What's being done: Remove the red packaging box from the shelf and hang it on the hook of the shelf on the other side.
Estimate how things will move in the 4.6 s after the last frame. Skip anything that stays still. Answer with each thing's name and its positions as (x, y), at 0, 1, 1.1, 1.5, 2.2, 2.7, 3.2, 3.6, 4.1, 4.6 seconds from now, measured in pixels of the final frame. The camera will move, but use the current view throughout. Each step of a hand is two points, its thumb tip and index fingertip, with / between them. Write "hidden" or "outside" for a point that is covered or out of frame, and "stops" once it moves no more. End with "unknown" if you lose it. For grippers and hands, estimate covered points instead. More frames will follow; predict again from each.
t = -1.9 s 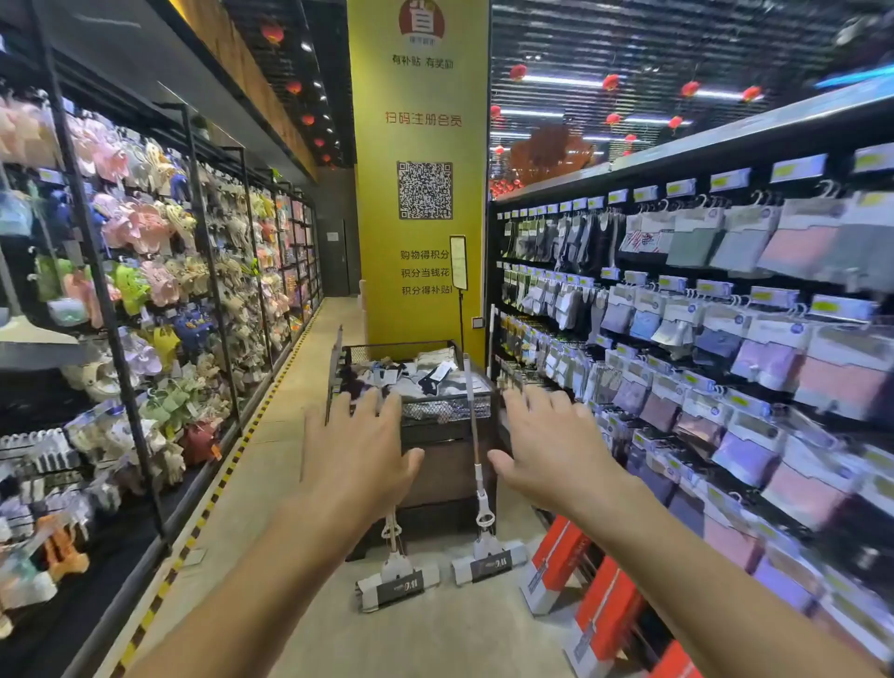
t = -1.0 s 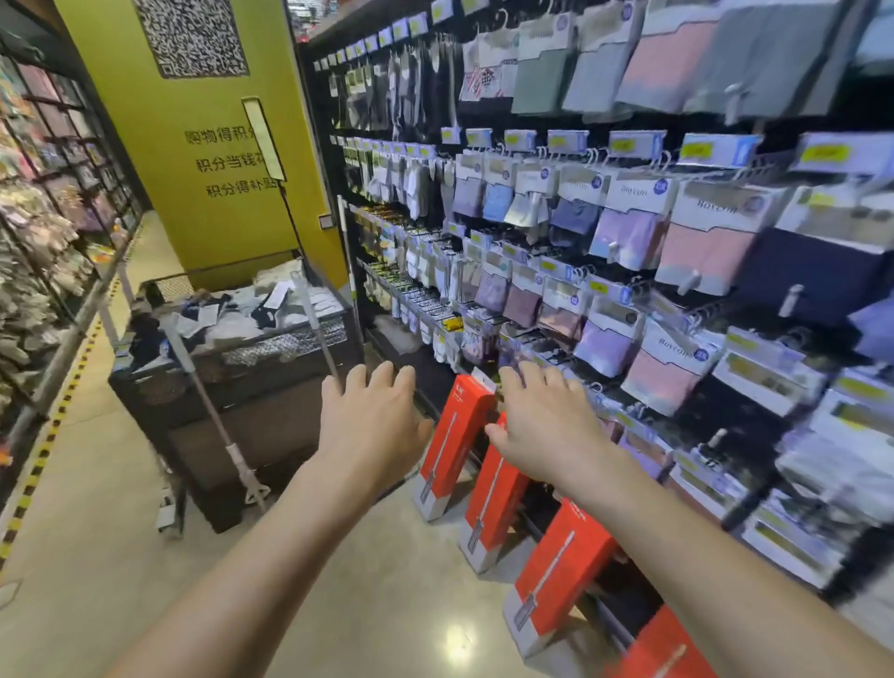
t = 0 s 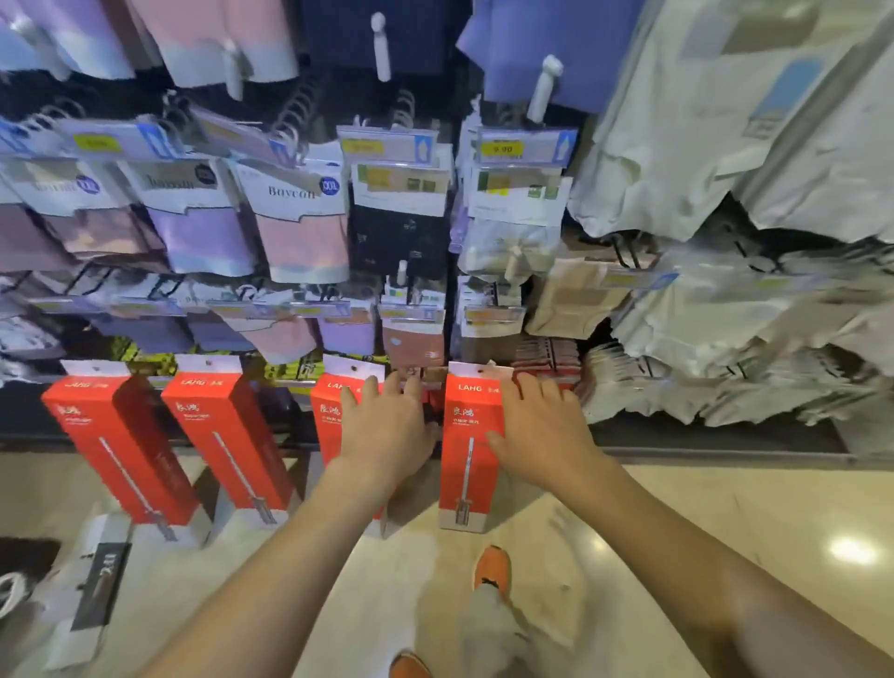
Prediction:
tall red mop box: (471, 450) (476, 421) (475, 422) (478, 438) (560, 489) outside hidden hidden hidden hidden
left hand: (435, 417)/(414, 379) (466, 365)/(457, 372) (463, 366)/(456, 374) (460, 389)/(459, 389) (553, 420)/(555, 416) outside unknown
right hand: (486, 427)/(505, 379) (497, 376)/(506, 379) (500, 375)/(506, 380) (505, 396)/(506, 398) (618, 474)/(628, 498) outside unknown

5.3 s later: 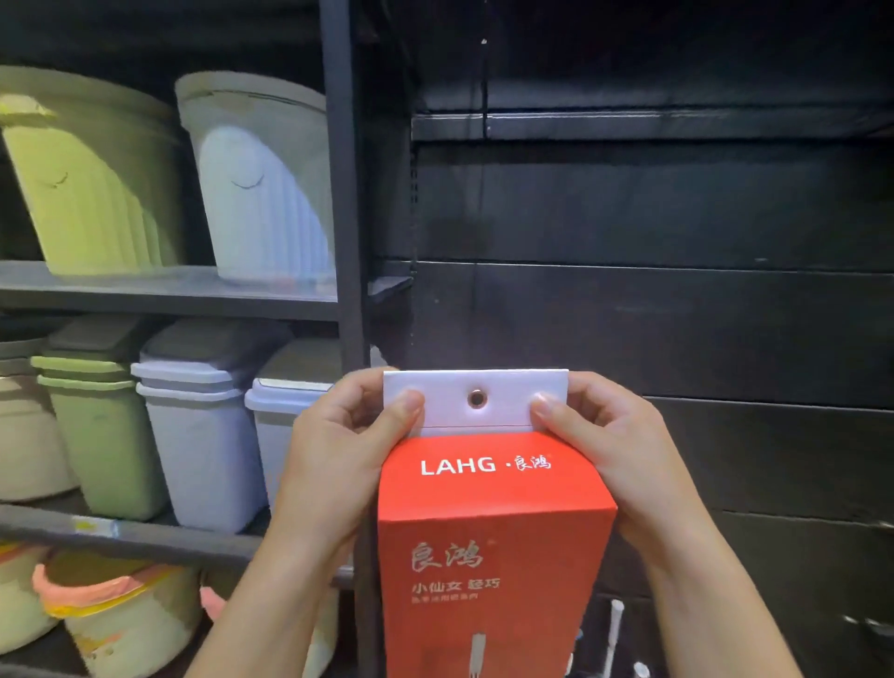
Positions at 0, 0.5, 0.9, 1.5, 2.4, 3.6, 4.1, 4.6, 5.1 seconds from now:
tall red mop box: (486, 552) (478, 364) (486, 265) (486, 190) (482, 212) (483, 230) (481, 235) (477, 280) (477, 280)
left hand: (409, 395)/(414, 386) (434, 207)/(435, 201) (445, 115)/(446, 116) (447, 28)/(445, 32) (452, 60)/(446, 62) (464, 130)/(459, 132) (460, 128)/(452, 128) (487, 170)/(471, 159) (539, 232)/(524, 210)
right hand: (537, 400)/(533, 392) (528, 223)/(526, 220) (534, 128)/(532, 125) (525, 50)/(525, 47) (514, 83)/(514, 80) (507, 138)/(511, 139) (516, 132)/(517, 138) (532, 179)/(546, 160) (584, 239)/(607, 218)

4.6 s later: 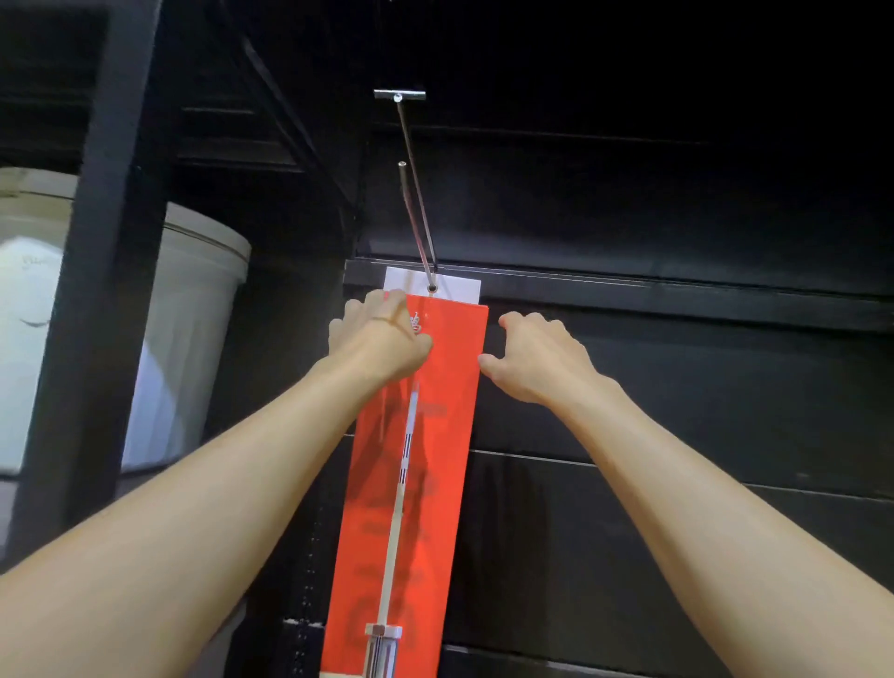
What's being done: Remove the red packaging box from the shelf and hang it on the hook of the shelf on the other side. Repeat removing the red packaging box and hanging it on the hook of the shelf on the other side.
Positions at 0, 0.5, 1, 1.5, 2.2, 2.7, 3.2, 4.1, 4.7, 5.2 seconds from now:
left hand: (420, 335)/(402, 317) (487, 449)/(465, 405) outside/(684, 676) unknown
right hand: (485, 353)/(506, 328) (564, 468)/(600, 431) outside unknown

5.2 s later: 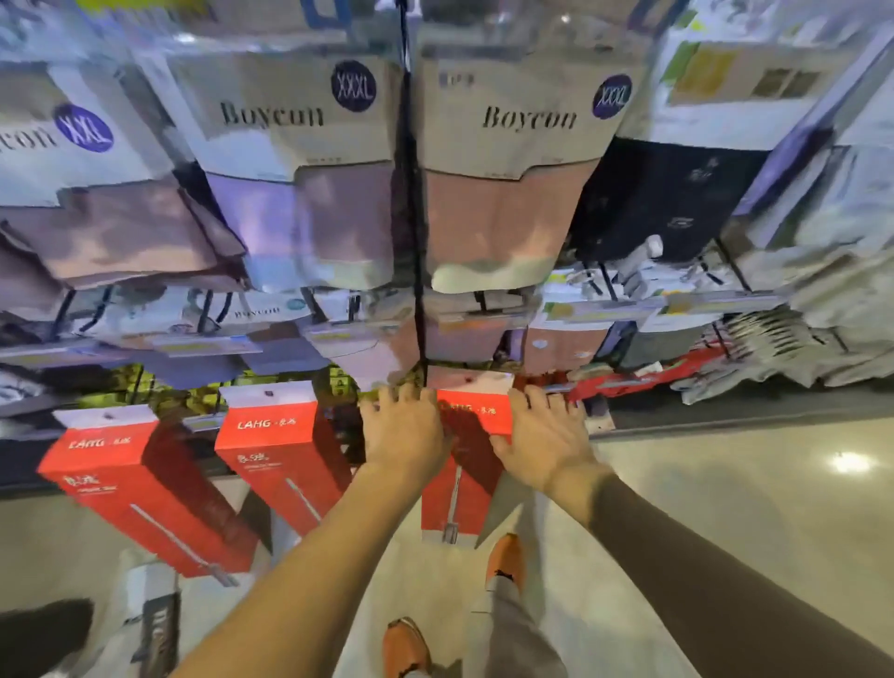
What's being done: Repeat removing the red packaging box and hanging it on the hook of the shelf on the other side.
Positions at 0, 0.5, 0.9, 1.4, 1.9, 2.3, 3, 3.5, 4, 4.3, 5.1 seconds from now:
tall red mop box: (461, 461) (461, 463) (468, 471) (509, 503) (669, 584) outside hidden hidden hidden hidden hidden
left hand: (446, 426)/(420, 398) (445, 389)/(431, 386) (444, 402)/(441, 400) (483, 482)/(482, 468) outside unknown
right hand: (492, 432)/(513, 394) (489, 390)/(507, 393) (493, 404)/(497, 408) (563, 509)/(566, 509) outside unknown

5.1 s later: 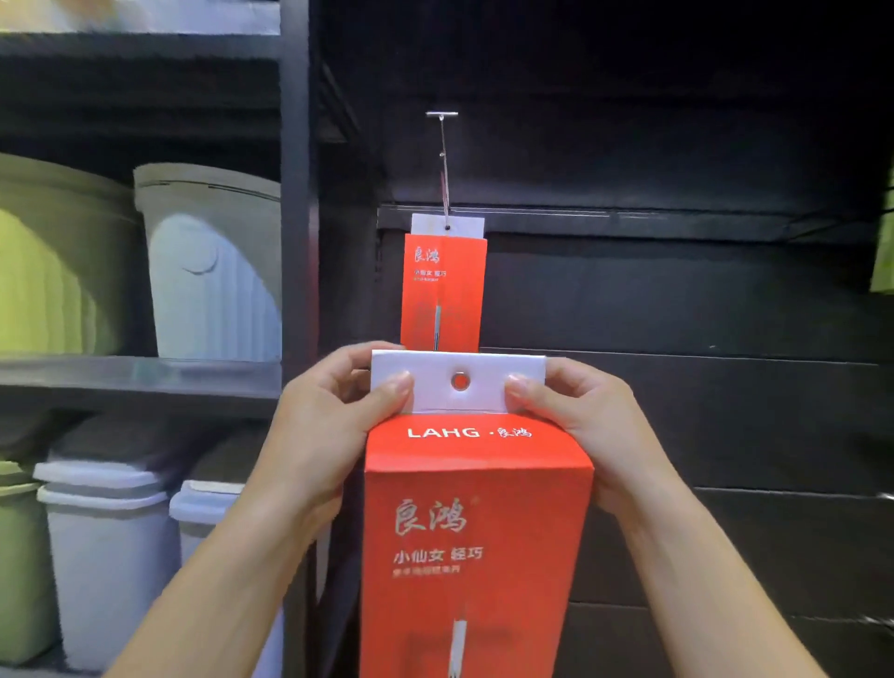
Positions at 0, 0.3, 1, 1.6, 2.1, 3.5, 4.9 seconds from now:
tall red mop box: (468, 531) (443, 417) (448, 287) (443, 294) (446, 304) (436, 331) hidden
left hand: (408, 376)/(410, 355) (401, 281)/(401, 263) (410, 147)/(407, 136) (413, 163)/(410, 156) (423, 185)/(418, 176) (425, 212)/(410, 200) unknown
right hand: (511, 382)/(506, 375) (480, 288)/(479, 283) (474, 159)/(471, 159) (468, 180)/(467, 180) (468, 196)/(469, 197) (465, 212)/(490, 195) unknown

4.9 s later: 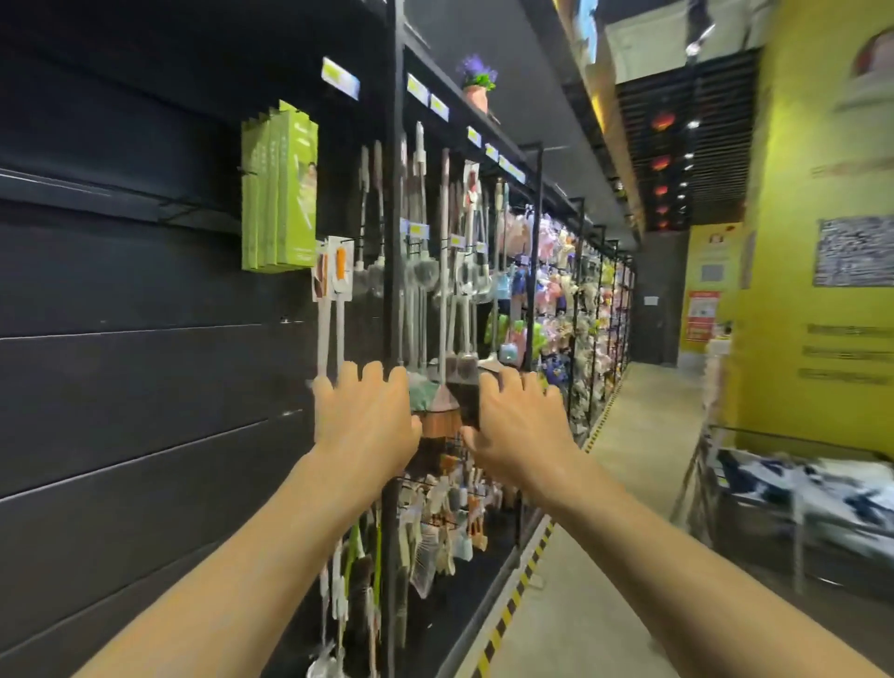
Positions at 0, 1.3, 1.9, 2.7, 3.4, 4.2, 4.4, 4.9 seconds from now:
left hand: (420, 411)/(401, 373) outside outside outside outside outside outside outside
right hand: (459, 423)/(484, 386) outside outside outside outside outside outside outside

